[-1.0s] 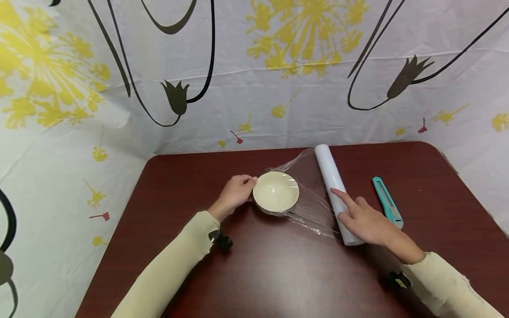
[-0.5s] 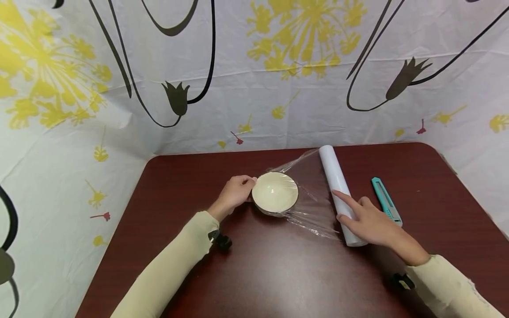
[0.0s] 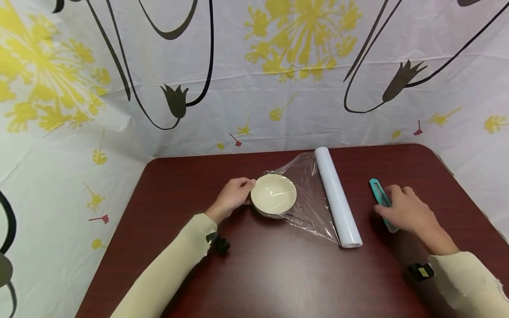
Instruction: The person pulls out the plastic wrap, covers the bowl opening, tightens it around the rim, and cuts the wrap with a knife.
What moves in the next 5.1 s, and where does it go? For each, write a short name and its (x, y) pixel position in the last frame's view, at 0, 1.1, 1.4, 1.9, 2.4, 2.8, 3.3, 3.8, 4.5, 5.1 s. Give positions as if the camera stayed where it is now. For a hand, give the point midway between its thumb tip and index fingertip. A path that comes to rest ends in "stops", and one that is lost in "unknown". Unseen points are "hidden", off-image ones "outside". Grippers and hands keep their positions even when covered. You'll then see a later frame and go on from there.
teal utility knife: (383, 204) (373, 197) (364, 196) (361, 192) (351, 179) (335, 170) (329, 167) (323, 169) (320, 171) (321, 174)
left hand: (261, 183) (261, 182) (262, 180) (266, 167) (287, 159) (299, 153) (305, 153) (306, 156) (305, 151) (306, 147)
right hand: (387, 199) (381, 199) (375, 200) (371, 197) (358, 179) (338, 165) (332, 165) (327, 166) (324, 169) (323, 170)

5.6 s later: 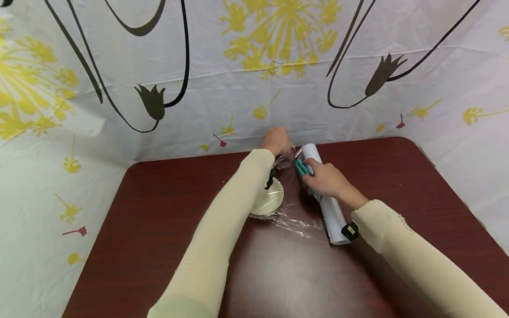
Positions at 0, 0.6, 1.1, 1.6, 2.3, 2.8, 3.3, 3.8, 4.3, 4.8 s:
teal utility knife: (308, 179) (313, 189) (319, 198) (323, 207) (333, 218) (340, 226) (347, 236) (351, 243) (357, 252) (360, 256)
right hand: (308, 169) (313, 178) (317, 186) (320, 196) (329, 210) (336, 220) (343, 230) (346, 240) (352, 248) (357, 255)

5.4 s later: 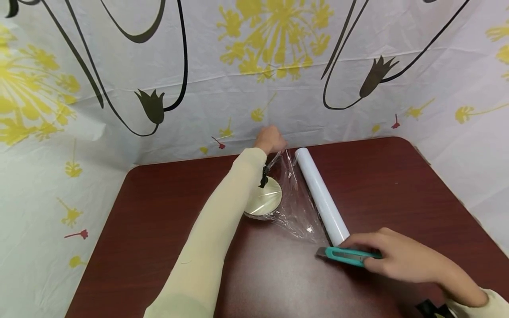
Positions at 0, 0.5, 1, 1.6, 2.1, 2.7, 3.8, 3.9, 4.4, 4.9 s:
teal utility knife: (359, 259) (359, 231) (355, 195) (363, 188) (362, 196) stops
left hand: (286, 145) (287, 148) (269, 158) (243, 184) (246, 191) stops
right hand: (357, 256) (358, 222) (360, 187) (370, 180) (370, 187) (371, 190) (307, 201) (304, 211) (297, 222) (293, 212)

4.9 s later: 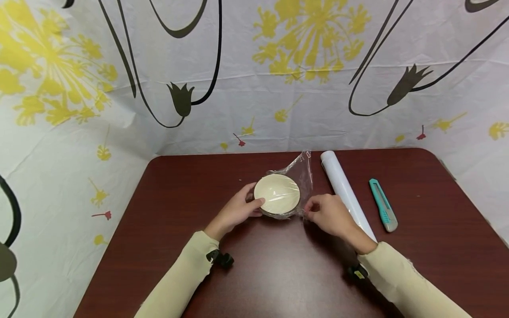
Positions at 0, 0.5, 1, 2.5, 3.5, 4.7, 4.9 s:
clear sheet of plastic wrap: (297, 194) (295, 194) (294, 194) (293, 194) (293, 194) (284, 196) (281, 196)
right hand: (310, 214) (301, 215) (301, 214) (294, 220) (302, 210) (296, 170) (291, 174)

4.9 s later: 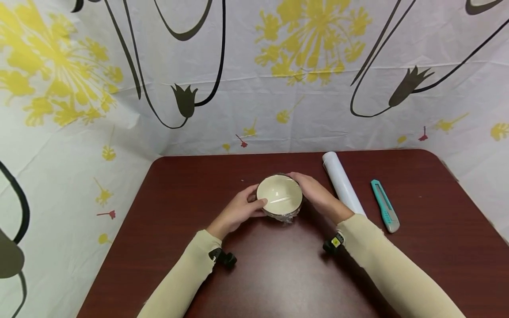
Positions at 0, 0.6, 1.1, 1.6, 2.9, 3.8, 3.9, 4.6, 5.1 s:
right hand: (293, 175) (292, 174) (290, 175) (286, 172) (299, 184) (290, 176) (290, 176) (296, 181) (300, 184)

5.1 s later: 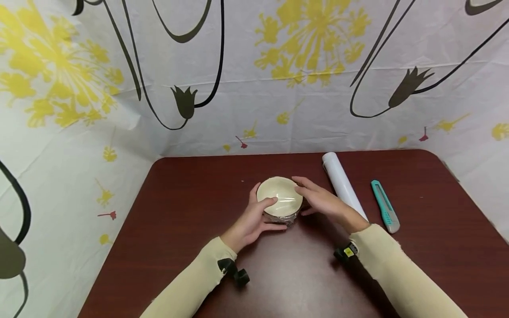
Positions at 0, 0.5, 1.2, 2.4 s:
right hand: (299, 184) (300, 225) (297, 227) (295, 223)

